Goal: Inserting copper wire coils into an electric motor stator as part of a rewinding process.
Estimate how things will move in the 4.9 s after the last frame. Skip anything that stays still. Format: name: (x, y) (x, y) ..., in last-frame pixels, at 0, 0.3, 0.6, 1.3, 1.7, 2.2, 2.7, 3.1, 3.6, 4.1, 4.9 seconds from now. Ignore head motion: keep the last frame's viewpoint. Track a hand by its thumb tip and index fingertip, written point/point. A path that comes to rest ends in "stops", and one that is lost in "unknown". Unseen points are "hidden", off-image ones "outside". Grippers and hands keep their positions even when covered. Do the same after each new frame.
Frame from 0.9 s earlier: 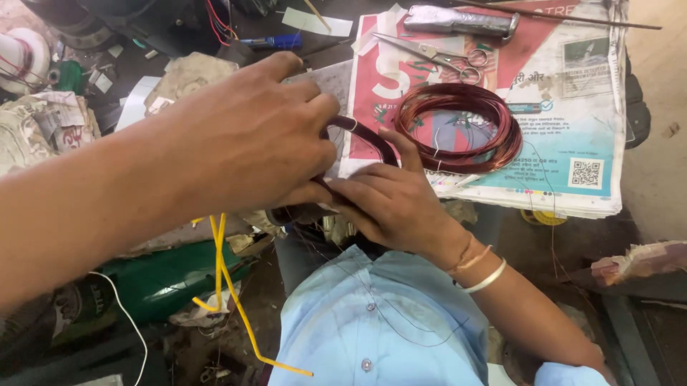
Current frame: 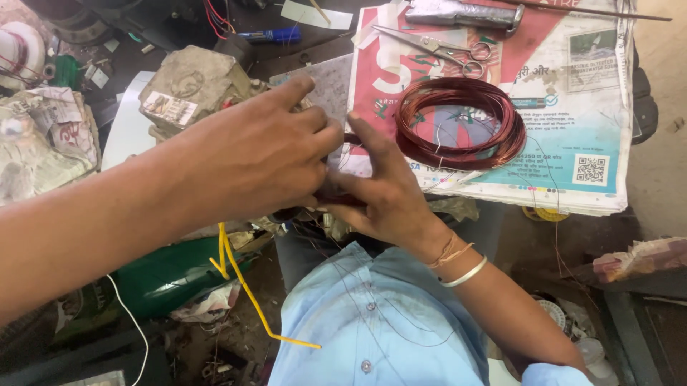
small copper wire coil: (352, 166) (350, 163) (346, 163) (359, 166) (357, 160) (350, 161) (340, 146) (363, 131) (363, 136) (369, 136) (369, 130)
white insulation paper strip: (378, 26) (378, 26) (378, 26) (378, 26) (378, 26) (381, 31) (418, 223) (351, 204) (356, 253) (389, 256) (301, 259)
motor stator housing with yellow leads: (215, 118) (215, 118) (215, 118) (215, 118) (215, 118) (215, 118) (215, 118) (219, 128) (240, 161) (242, 162) (240, 155)
left hand: (296, 177)/(294, 167) (293, 173)/(285, 166) (295, 171)/(297, 154) (311, 201)/(297, 169) (327, 209)/(301, 169) (319, 208)/(294, 173) (316, 194)/(305, 156) (340, 187)/(308, 151) (339, 167)/(311, 140) (349, 152)/(312, 127) (348, 141)/(319, 120)
right hand: (325, 208)/(326, 170) (331, 210)/(325, 182) (333, 206)/(327, 179) (347, 219)/(353, 159) (457, 72)/(470, 54) (394, 65)/(413, 52) (481, 244)/(480, 221) (379, 219)/(383, 207) (397, 242)/(402, 237) (410, 254)/(411, 246) (331, 240)/(329, 238)

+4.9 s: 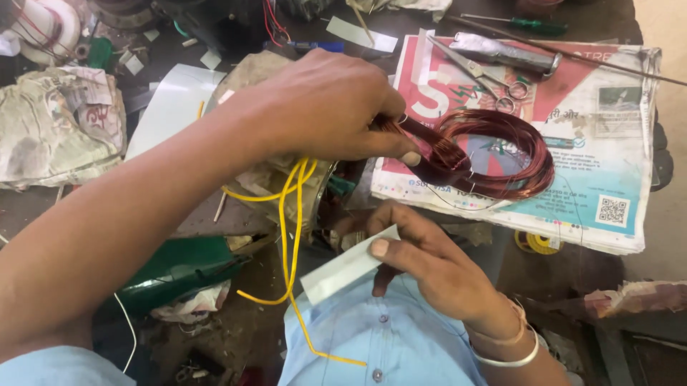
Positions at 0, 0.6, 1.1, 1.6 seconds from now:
white insulation paper strip: (349, 266) (196, 357) hidden hidden
right hand: (373, 250)/(368, 247) (214, 346)/(222, 326) (153, 341)/(152, 333) unknown

